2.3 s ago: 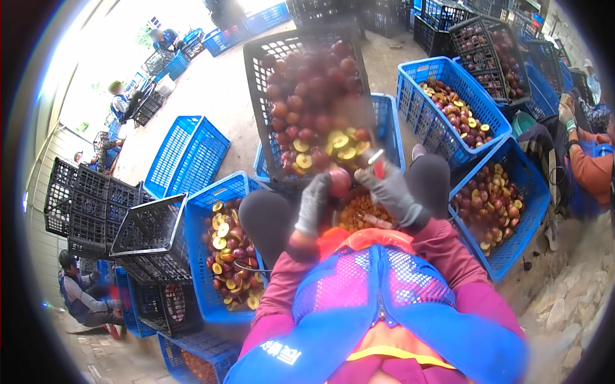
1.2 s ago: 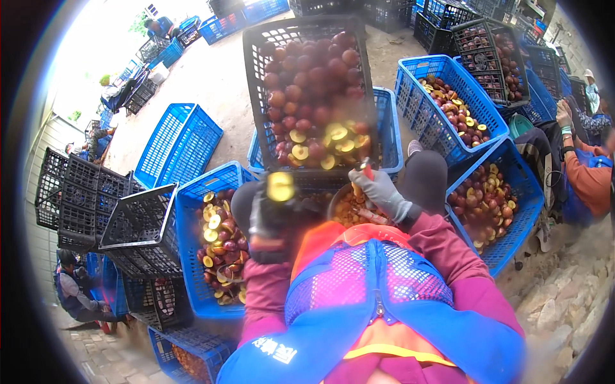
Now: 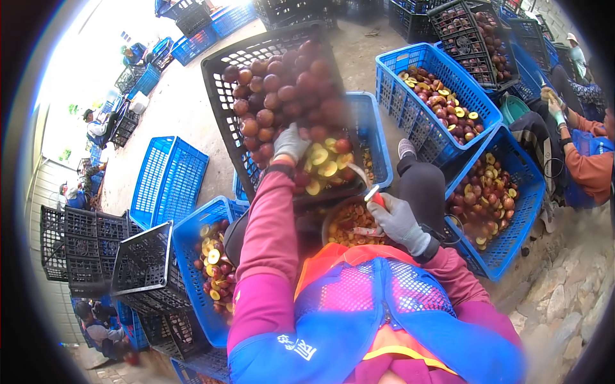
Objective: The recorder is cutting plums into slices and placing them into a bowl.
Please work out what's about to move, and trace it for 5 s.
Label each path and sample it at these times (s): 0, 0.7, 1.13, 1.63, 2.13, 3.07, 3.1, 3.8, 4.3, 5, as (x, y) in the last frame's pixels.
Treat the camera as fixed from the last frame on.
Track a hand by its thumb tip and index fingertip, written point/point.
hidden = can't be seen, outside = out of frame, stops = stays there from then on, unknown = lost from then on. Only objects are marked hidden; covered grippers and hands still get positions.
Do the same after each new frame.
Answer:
red-handled curved knife: (372, 193) (315, 209) (323, 216) (350, 211) (322, 241) (322, 241) (322, 242) (335, 216) (341, 222) (342, 187)
red plum: (302, 133) (306, 228) (315, 235) (286, 221) (286, 231) (302, 222) (300, 222) (325, 230) (331, 237) (288, 206)
left hand: (311, 139)/(302, 125) (301, 239)/(314, 213) (319, 243)/(321, 220) (299, 228)/(280, 206) (266, 238)/(289, 221) (285, 219)/(300, 219) (280, 220)/(300, 222) (306, 220)/(329, 220) (325, 242)/(338, 238) (274, 192)/(299, 189)
right hand: (368, 205)/(367, 206) (329, 221)/(321, 212) (334, 232)/(336, 209) (350, 220)/(348, 207) (326, 251)/(331, 246) (324, 250)/(334, 244) (323, 251)/(333, 245) (315, 244)/(327, 223) (323, 253)/(325, 230) (323, 190)/(326, 193)

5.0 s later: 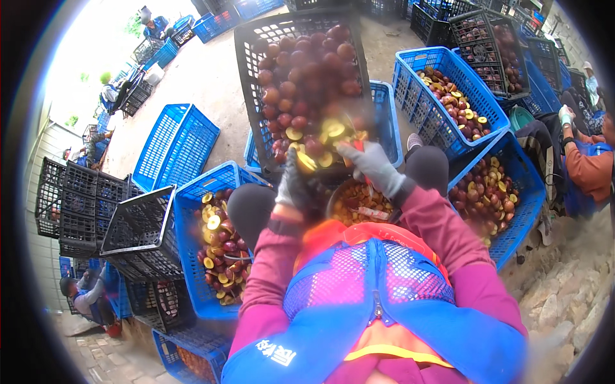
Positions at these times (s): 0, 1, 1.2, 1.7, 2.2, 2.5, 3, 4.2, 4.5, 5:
red-handled curved knife: (358, 146) (376, 119) (384, 129) (395, 120) (356, 136) (355, 153) (353, 161) (339, 175) (336, 175) (359, 165)
red plum: hidden hidden hidden (330, 99) (343, 147) (345, 167) (346, 171) (314, 148) (313, 155) (305, 153)
left hand: (293, 145)/(317, 146) (246, 132)/(233, 123) (330, 106)/(324, 95) (317, 89)/(333, 92) (332, 141)/(348, 143) (341, 158)/(350, 160) (354, 170)/(342, 159) (307, 146)/(320, 143) (310, 152)/(305, 147) (293, 143)/(315, 150)
right hand: (341, 145)/(342, 152) (374, 124)/(369, 135) (385, 133)/(378, 141) (398, 122)/(387, 119) (357, 145)/(353, 138) (357, 158)/(355, 162) (360, 174)/(363, 154) (342, 186)/(349, 180) (340, 186)/(347, 181) (362, 185)/(363, 162)

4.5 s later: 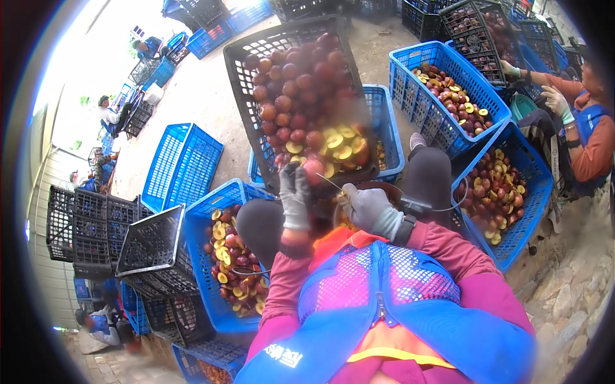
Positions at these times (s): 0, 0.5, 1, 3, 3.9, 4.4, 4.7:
red-handled curved knife: (337, 189) (359, 179) (351, 177) (357, 141) (342, 162) (352, 178) (368, 171)
red plum: (312, 172) (304, 172) (341, 184) hidden hidden hidden hidden
red plum: hidden hidden hidden (289, 129) (330, 175) (339, 188) (311, 176)
left hand: (309, 170)/(304, 164) (291, 163)/(313, 168) (343, 190)/(339, 183) (277, 129)/(292, 123) (327, 175)/(336, 166) (341, 191)/(348, 181) (325, 182)/(315, 158)
right hand: (342, 200)/(348, 194) (363, 198)/(362, 175) (335, 192)/(341, 186) (357, 148)/(350, 148) (346, 177)/(353, 160) (355, 189)/(349, 173) (364, 177)/(361, 163)

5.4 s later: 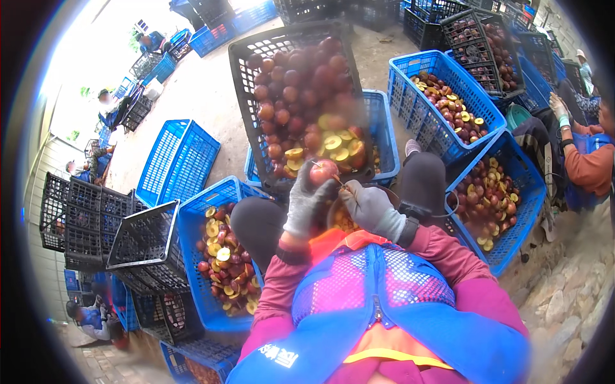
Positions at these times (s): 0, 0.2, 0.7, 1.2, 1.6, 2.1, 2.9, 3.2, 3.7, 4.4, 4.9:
red-handled curved knife: (343, 185) (336, 195) (338, 200) (357, 174) (347, 202) (350, 225) (339, 221) (353, 191) (307, 108) (365, 135) (375, 182)
red plum: (324, 173) (313, 174) (312, 179) (336, 185) (346, 199) (345, 212) (338, 214) (342, 219) (284, 195) (212, 207) hidden
left hand: (322, 178)/(327, 165) (307, 172)/(317, 167) (293, 175)/(312, 187) (330, 181)/(335, 178) (354, 208)/(357, 202) (354, 224)/(359, 210) (346, 222)/(353, 214) (353, 229)/(347, 207) (292, 202)/(293, 180) (225, 201)/(213, 197) (294, 141)/(289, 134)
right hand: (342, 193)/(348, 191) (339, 203)/(345, 199) (341, 208)/(346, 199) (334, 191)/(334, 177) (334, 209)/(352, 196) (348, 226)/(354, 205) (330, 225)/(340, 207) (332, 199)/(342, 202) (293, 120)/(295, 127) (358, 141)/(358, 147) (377, 183)/(369, 187)

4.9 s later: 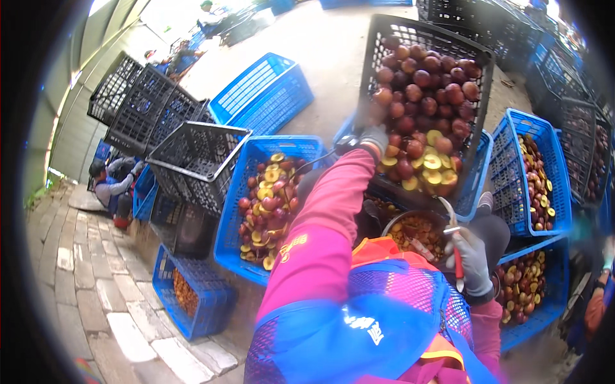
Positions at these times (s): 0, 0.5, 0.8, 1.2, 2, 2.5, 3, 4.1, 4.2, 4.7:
red-handled curved knife: (455, 233) (456, 200) (428, 197) (423, 214) (421, 221) (412, 230) (406, 229) (416, 243) (428, 240) (438, 208)
red plum: hidden (379, 149) (403, 200) (409, 226) (392, 209) (401, 216) (394, 207) (407, 236) (408, 242) (373, 200)
left hand: (386, 143)/(383, 133) (377, 146)/(385, 141) (398, 202)/(412, 184) (408, 226)/(416, 215) (394, 216)/(402, 191) (399, 223)/(406, 208) (392, 199)/(393, 193) (412, 242)/(415, 232) (411, 241)/(416, 241) (362, 180)/(383, 196)
right hand: (456, 236)/(447, 234) (461, 203)/(449, 193) (433, 210)/(428, 189) (424, 224)/(426, 207) (423, 237)/(424, 221) (409, 241)/(416, 230) (407, 244)/(413, 231) (398, 242)/(412, 233) (406, 245)/(415, 235) (436, 187)/(423, 197)

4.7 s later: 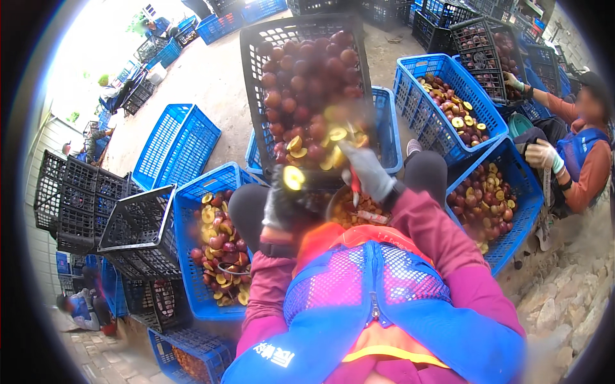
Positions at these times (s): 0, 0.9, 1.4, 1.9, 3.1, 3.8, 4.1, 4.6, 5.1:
red-handled curved knife: (354, 158) (390, 158) (352, 138) (352, 162) (349, 185) (341, 187) (374, 176) (371, 165) (351, 200)
red plum: hidden (342, 107) (337, 151) (345, 179) (330, 172) (325, 171) (307, 157) (352, 174) (344, 200)
left hand: (277, 164)/(301, 170) (346, 103)/(343, 101) (326, 144)/(342, 145) (340, 167)/(346, 173) (339, 178)/(340, 166) (309, 164)/(327, 177) (296, 149)/(320, 152) (347, 177)/(341, 170) (340, 198)/(353, 196)
right hand: (342, 140)/(336, 155) (393, 169)/(385, 162) (356, 150)/(347, 137) (353, 170)/(352, 174) (345, 190)/(349, 181) (342, 195)/(347, 179) (367, 186)/(376, 161) (348, 175)/(349, 170) (342, 208)/(349, 196)

